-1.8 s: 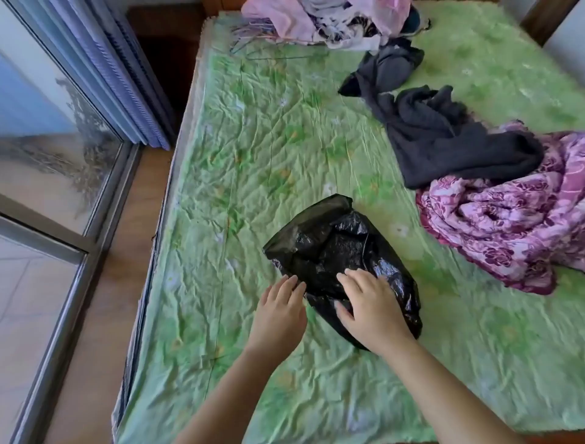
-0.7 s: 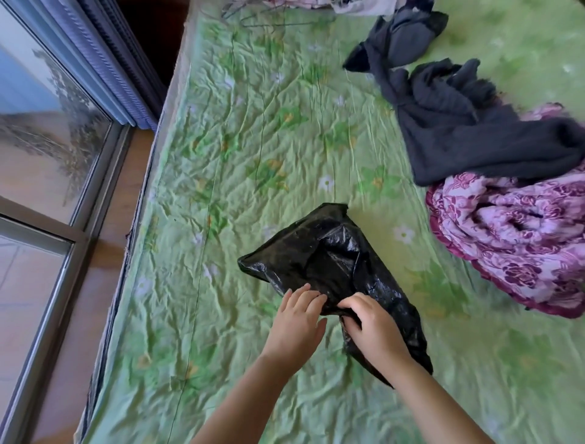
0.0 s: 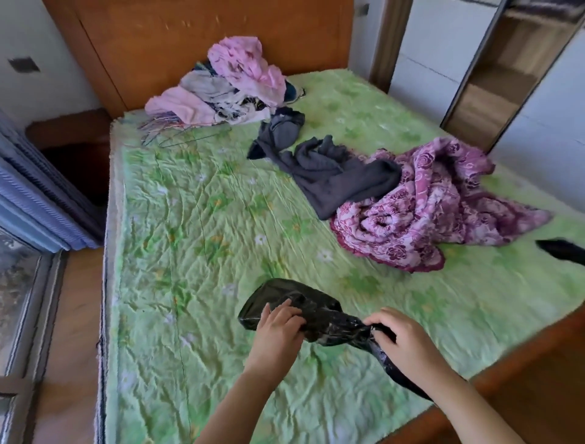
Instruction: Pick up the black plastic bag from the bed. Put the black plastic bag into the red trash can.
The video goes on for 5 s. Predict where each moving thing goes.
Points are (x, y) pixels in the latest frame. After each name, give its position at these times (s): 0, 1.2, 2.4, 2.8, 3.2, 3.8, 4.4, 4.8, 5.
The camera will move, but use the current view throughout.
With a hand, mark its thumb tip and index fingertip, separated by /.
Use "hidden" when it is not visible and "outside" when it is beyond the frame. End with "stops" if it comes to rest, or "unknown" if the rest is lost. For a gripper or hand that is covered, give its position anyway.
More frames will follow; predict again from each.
black plastic bag: (329, 325) outside outside outside outside outside outside outside outside
left hand: (302, 323)/(306, 313) outside outside outside outside outside outside outside outside
right hand: (374, 330)/(363, 325) outside outside outside outside outside outside outside outside

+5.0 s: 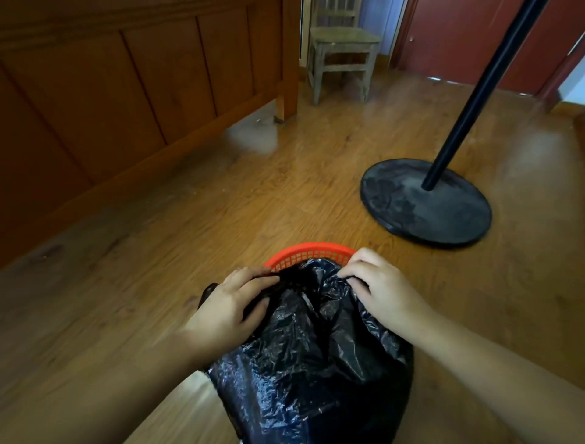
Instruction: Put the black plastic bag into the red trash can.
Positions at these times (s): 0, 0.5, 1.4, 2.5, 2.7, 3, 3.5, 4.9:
black plastic bag: (311, 352) (308, 365) (303, 380) (307, 354) (307, 368) (306, 352) (299, 332) (263, 340)
left hand: (268, 298)/(277, 276) (291, 347)/(299, 316) (289, 334)/(286, 313) (282, 262)/(283, 264) (271, 267)/(272, 275) (276, 276)/(270, 271) (278, 299)/(282, 255) (252, 263)/(248, 273)
right hand: (350, 279)/(340, 276) (324, 285)/(312, 281) (320, 362)/(319, 366) (289, 323)/(296, 276) (269, 340)/(282, 289) (304, 297)/(307, 297) (343, 264)/(343, 264) (259, 281)/(255, 258)

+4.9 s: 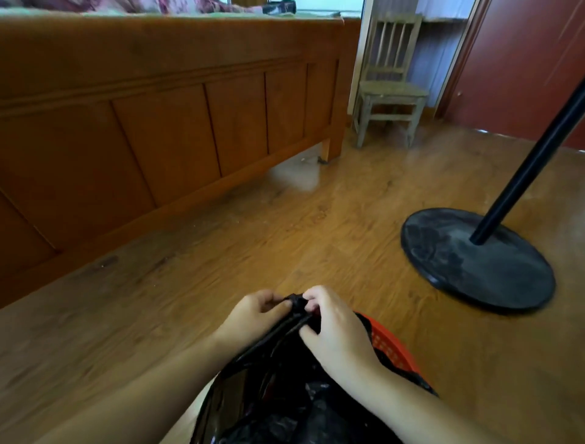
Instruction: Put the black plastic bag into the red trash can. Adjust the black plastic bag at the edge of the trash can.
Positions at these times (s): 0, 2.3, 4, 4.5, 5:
black plastic bag: (297, 385) (297, 374) (265, 371) (262, 353) (259, 334)
red mesh trash can: (386, 348) (386, 348) (386, 348) (338, 359) (291, 371)
left hand: (292, 299)/(288, 308) (275, 306)/(275, 294) (329, 409)/(315, 383) unknown
right hand: (299, 320)/(298, 295) (350, 305)/(324, 289) (331, 377)/(317, 308) unknown

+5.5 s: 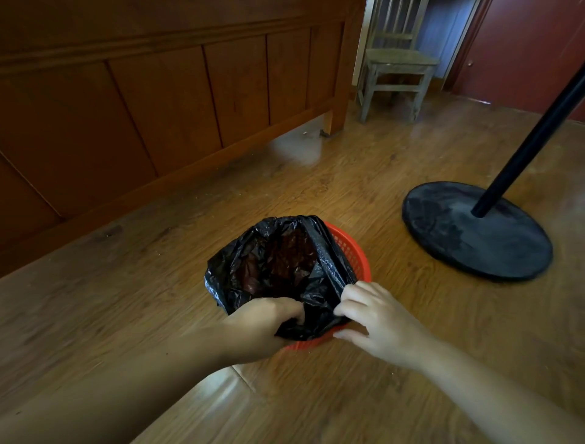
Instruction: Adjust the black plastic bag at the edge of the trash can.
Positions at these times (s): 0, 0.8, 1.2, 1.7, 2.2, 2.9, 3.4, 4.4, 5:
black plastic bag: (282, 270) (305, 260) (312, 263) (312, 258) (320, 262) (320, 267) (299, 276) (295, 259) (302, 263)
red mesh trash can: (306, 288) (305, 291) (305, 291) (305, 291) (305, 291) (316, 288) (297, 317) (295, 291) (298, 292)
left hand: (297, 335)/(299, 326) (265, 308)/(269, 305) (258, 271)/(252, 287) (261, 278)/(242, 259) (258, 277)/(265, 290) (264, 278)/(266, 278) (238, 278)/(244, 276) (252, 276)/(251, 279) (255, 272)/(254, 281)
right hand: (333, 336)/(336, 317) (366, 324)/(358, 314) (387, 321)/(374, 316) (321, 314)/(320, 284) (352, 314)/(342, 314) (355, 300)/(353, 272) (352, 296)/(352, 259) (339, 309)/(336, 298) (336, 333)/(331, 331)

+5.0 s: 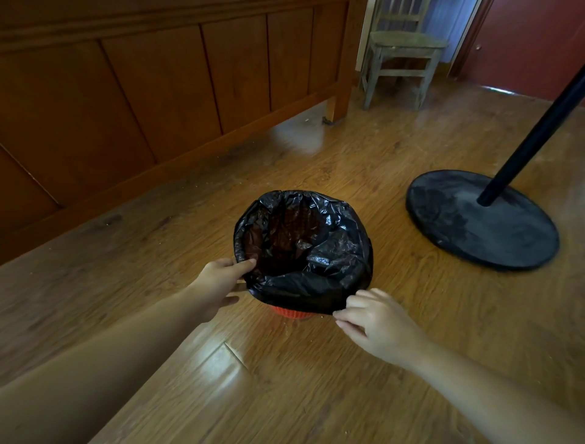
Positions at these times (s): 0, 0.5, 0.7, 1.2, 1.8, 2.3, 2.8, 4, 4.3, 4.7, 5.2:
black plastic bag: (303, 251) (308, 254) (314, 260) (337, 308) (356, 293) (344, 295) (334, 304) (361, 277) (352, 286) (361, 300) (366, 303)
red mesh trash can: (300, 279) (302, 276) (310, 272) (331, 305) (346, 294) (336, 295) (326, 302) (352, 280) (344, 288) (353, 301) (355, 303)
left hand: (256, 260)/(255, 269) (254, 270)/(252, 278) (257, 266)/(258, 270) (286, 276)/(271, 285) (287, 258)/(285, 246) (290, 254)/(291, 243) (300, 239)/(303, 219) (296, 255)/(294, 243) (292, 298)/(287, 300) (299, 312)/(288, 312) (302, 312)/(292, 302)
right hand: (338, 322)/(333, 319) (340, 311)/(331, 298) (338, 321)/(336, 307) (331, 348)/(326, 310) (306, 322)/(302, 286) (311, 325)/(308, 282) (319, 341)/(320, 300) (312, 309)/(316, 279) (323, 332)/(325, 299) (335, 340)/(339, 309) (340, 319)/(342, 294)

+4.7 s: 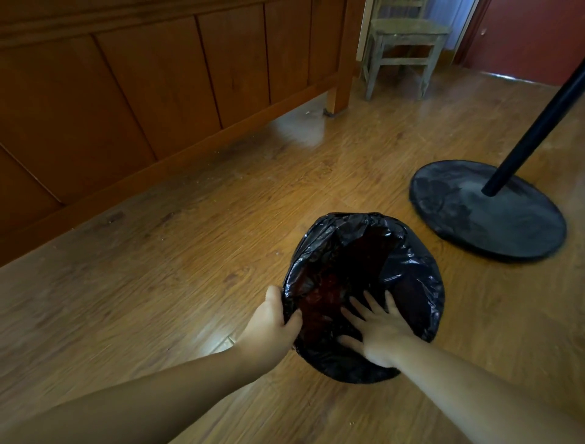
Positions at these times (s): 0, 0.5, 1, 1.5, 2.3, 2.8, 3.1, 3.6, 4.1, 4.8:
black plastic bag: (364, 293) (369, 296) (361, 290) (360, 255) (324, 253) (325, 257) (350, 272) (363, 298) (366, 314) (323, 343)
red mesh trash can: (355, 295) (357, 297) (350, 290) (346, 275) (320, 281) (321, 279) (342, 277) (353, 300) (356, 315) (317, 345)
left hand: (301, 306)/(290, 307) (304, 306)/(294, 296) (299, 307)/(292, 297) (302, 264)/(307, 274) (263, 248)/(251, 242) (273, 270)/(271, 270) (294, 291)/(288, 276) (288, 306)/(290, 292) (286, 294)/(282, 293) (255, 314)/(249, 306)
right hand: (338, 334)/(342, 303) (343, 312)/(345, 288) (309, 321)/(311, 295) (319, 298)/(310, 274) (345, 306)/(327, 295) (340, 284)/(324, 258) (308, 307)/(301, 283) (312, 326)/(313, 291) (300, 344)/(301, 313) (334, 288)/(325, 246)

